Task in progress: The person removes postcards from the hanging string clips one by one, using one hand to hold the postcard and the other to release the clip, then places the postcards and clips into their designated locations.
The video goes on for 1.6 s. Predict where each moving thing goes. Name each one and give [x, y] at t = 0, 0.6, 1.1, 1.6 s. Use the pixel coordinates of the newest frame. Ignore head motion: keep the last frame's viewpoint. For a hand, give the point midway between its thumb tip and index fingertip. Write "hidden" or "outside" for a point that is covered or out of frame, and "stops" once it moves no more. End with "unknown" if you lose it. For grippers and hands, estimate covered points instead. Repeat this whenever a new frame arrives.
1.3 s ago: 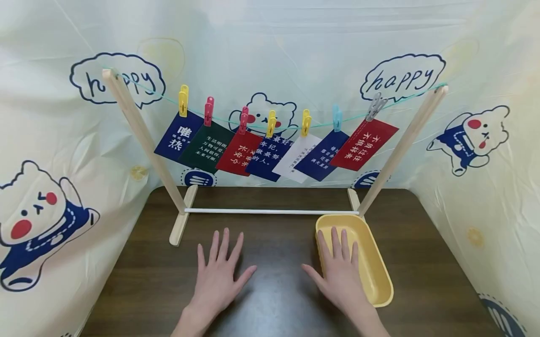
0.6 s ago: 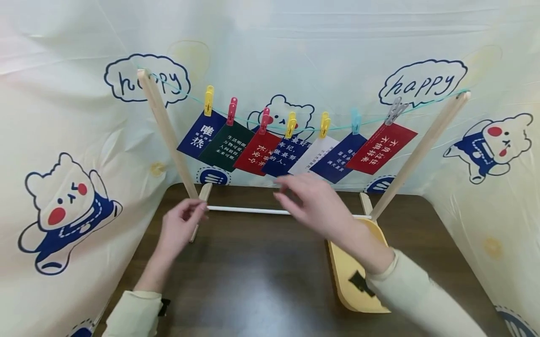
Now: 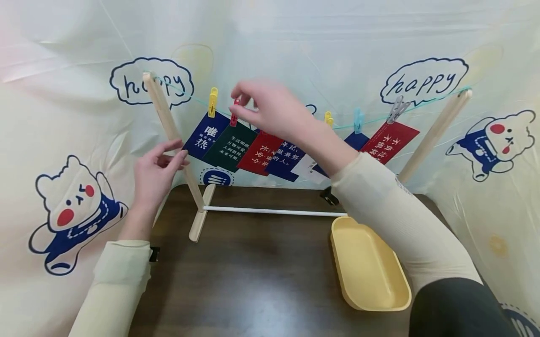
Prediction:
right hand: [223, 106] [200, 95] stops

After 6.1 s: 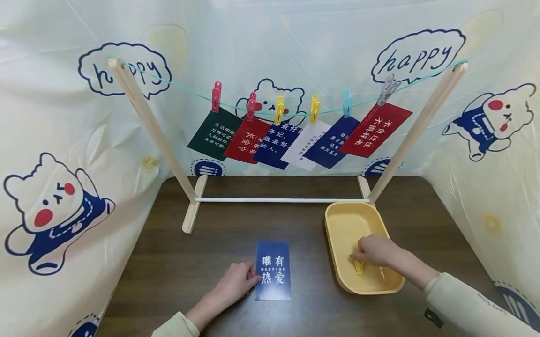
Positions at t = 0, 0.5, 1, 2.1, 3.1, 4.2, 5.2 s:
navy postcard with four large characters: [273, 271] [273, 270] [272, 272] [279, 282] stops
dark green postcard: [215, 134] [215, 134] [215, 134] [215, 134] [215, 134] [213, 135] [200, 140]
left hand: [250, 281] [251, 281] [250, 281] [209, 201] [186, 134] [184, 135] [167, 146]
right hand: [350, 259] [348, 258] [344, 256] [315, 201] [209, 85] [206, 95] [207, 83]

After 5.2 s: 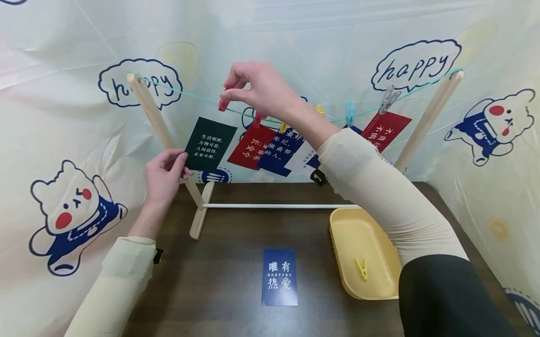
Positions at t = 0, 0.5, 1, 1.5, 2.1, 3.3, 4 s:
dark green postcard: [209, 145] [208, 153] [225, 169] [258, 207] [279, 264] [277, 275] [277, 275]
red clothespin: [225, 99] [234, 96] [260, 112] [293, 165] [330, 198] [373, 252] [371, 262]
left hand: [177, 152] [175, 161] [193, 178] [230, 218] [255, 269] [255, 285] [255, 284]
right hand: [215, 93] [226, 89] [254, 113] [290, 165] [324, 199] [363, 253] [361, 256]

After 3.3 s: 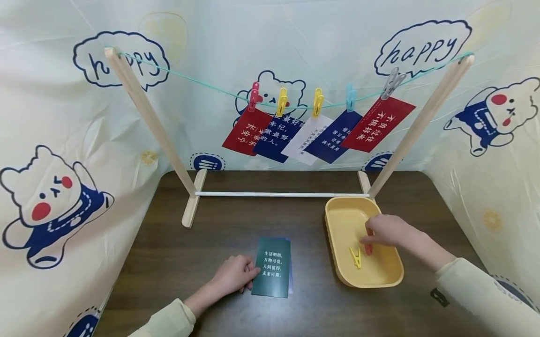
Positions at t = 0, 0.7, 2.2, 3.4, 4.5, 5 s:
left hand: [249, 276] [249, 275] [228, 180] [228, 136] [221, 137] [216, 140]
right hand: [358, 244] [356, 247] [295, 182] [244, 91] [243, 92] [249, 79]

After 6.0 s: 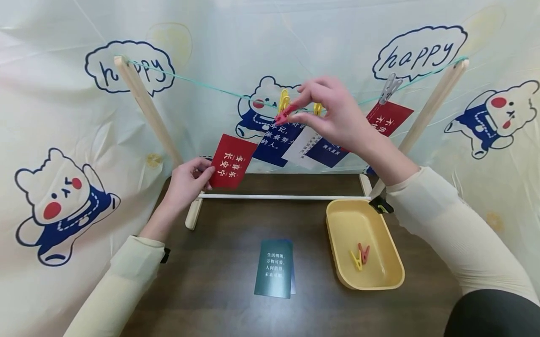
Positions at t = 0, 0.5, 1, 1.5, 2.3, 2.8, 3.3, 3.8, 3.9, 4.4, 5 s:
red postcard with six characters: [231, 162] [230, 188] [247, 225] [265, 245] [270, 261] [273, 265] stops
red clothespin: [285, 115] [316, 154] [333, 202] [344, 227] [350, 264] stops
left hand: [207, 169] [208, 198] [226, 232] [244, 252] [249, 268] [251, 270] [251, 270] [250, 249] [248, 241] [245, 187] [254, 145]
right hand: [284, 113] [315, 156] [329, 206] [337, 230] [343, 261] [341, 257] [339, 256] [334, 244] [330, 240] [309, 210] [285, 134]

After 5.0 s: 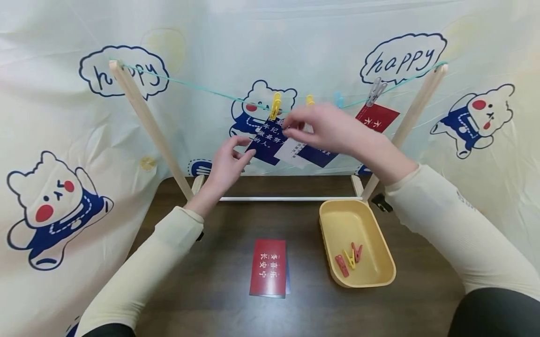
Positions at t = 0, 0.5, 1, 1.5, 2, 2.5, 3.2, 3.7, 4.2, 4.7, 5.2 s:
navy postcard with four text lines: [269, 142] [272, 140] [272, 141] [272, 141] [270, 143] [265, 147] [255, 158] [247, 171] [253, 195] [267, 224] [270, 246]
yellow clothespin: [275, 107] [275, 106] [275, 108] [275, 108] [276, 101] [279, 93] [280, 97] [293, 126] [309, 162] [324, 196] [337, 227]
left hand: [247, 147] [251, 139] [250, 141] [249, 141] [247, 143] [243, 149] [230, 161] [223, 173] [232, 196] [244, 226] [249, 245]
right hand: [277, 135] [268, 94] [268, 99] [269, 100] [271, 94] [275, 84] [279, 89] [291, 123] [306, 163] [319, 197] [327, 225]

